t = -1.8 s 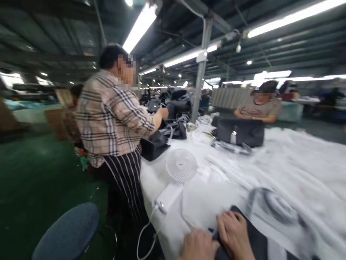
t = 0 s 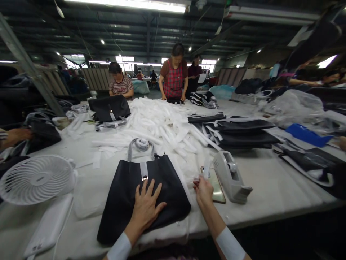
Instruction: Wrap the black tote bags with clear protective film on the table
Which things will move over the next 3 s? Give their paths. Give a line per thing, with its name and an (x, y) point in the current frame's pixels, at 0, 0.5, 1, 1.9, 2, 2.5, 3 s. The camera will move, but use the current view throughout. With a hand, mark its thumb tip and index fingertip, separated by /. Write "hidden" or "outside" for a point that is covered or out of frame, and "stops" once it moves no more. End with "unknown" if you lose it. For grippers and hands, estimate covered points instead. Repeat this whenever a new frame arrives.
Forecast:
clear protective film strip: (205, 170) (201, 162) (195, 150) (163, 180) (161, 179) (154, 188) (151, 189)
left hand: (163, 200)/(162, 183) (164, 200)/(162, 183) (164, 200)/(160, 183) (139, 191)/(142, 183) (128, 190)/(130, 184) (132, 193)/(129, 193) (127, 192)/(128, 194)

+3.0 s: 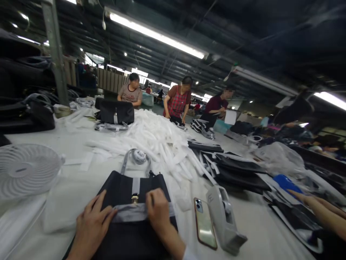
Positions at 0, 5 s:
right hand: (150, 195)/(147, 198) (169, 224)/(173, 216)

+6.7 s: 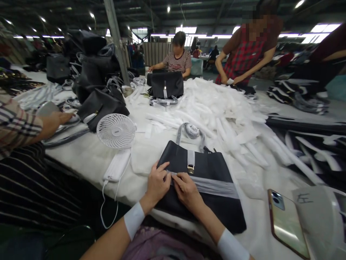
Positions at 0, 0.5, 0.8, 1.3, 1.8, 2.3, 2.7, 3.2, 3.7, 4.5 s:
clear protective film strip: (203, 185) (204, 184) (203, 182) (203, 181) (202, 182) (203, 182) (202, 182) (202, 183) (200, 184) (178, 184)
clear protective film strip: hidden hidden (142, 165) (127, 156) (112, 145) (122, 157) (125, 149) (137, 147) (200, 159) (200, 170)
left hand: (168, 173)/(169, 179) (149, 171)/(147, 172) (148, 170)/(145, 171) (134, 152)/(136, 155) (134, 158)/(135, 152) (152, 165)/(153, 165) (138, 154)/(139, 155) (153, 159)/(157, 161) (184, 180)/(190, 167) (191, 184)/(187, 166)
right hand: (176, 181)/(170, 176) (174, 179)/(170, 172) (174, 179)/(170, 173) (175, 179)/(170, 173) (175, 179)/(170, 173) (175, 179)/(171, 173) (175, 179)/(170, 173) (174, 180)/(170, 172) (174, 182)/(170, 175) (199, 173)/(199, 165)

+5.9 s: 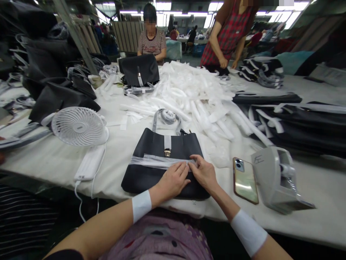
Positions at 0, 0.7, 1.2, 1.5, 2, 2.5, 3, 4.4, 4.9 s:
clear protective film strip: (169, 161) (171, 165) (174, 168) (174, 167) (173, 167) (173, 167) (169, 167) (166, 166) (166, 166)
small piece of clear tape: hidden hidden hidden hidden hidden hidden hidden (312, 225) (306, 232)
left hand: (190, 182)/(191, 167) (192, 184)/(193, 169) (187, 186)/(194, 174) (186, 186)/(195, 177) (187, 184)/(196, 176) (187, 185)/(196, 176) (188, 185)/(195, 174) stops
right hand: (191, 162)/(190, 158) (198, 182)/(189, 170) (195, 183)/(191, 169) (196, 184)/(194, 168) (252, 187)/(244, 175) outside (338, 205)/(315, 199) (318, 225)/(311, 226) (312, 233)/(306, 238)

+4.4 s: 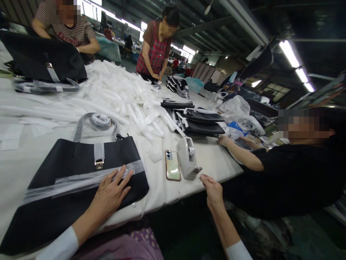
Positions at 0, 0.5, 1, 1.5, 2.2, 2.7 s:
clear protective film strip: (97, 176) (97, 177) (102, 170) stops
small piece of clear tape: (200, 176) (199, 181) (143, 167) (130, 165) (133, 166) (135, 164)
right hand: (201, 174)/(200, 176) (200, 180)/(200, 184) (144, 168)/(147, 171) (130, 164)/(136, 168) (134, 163)/(141, 167) (137, 161)/(143, 157)

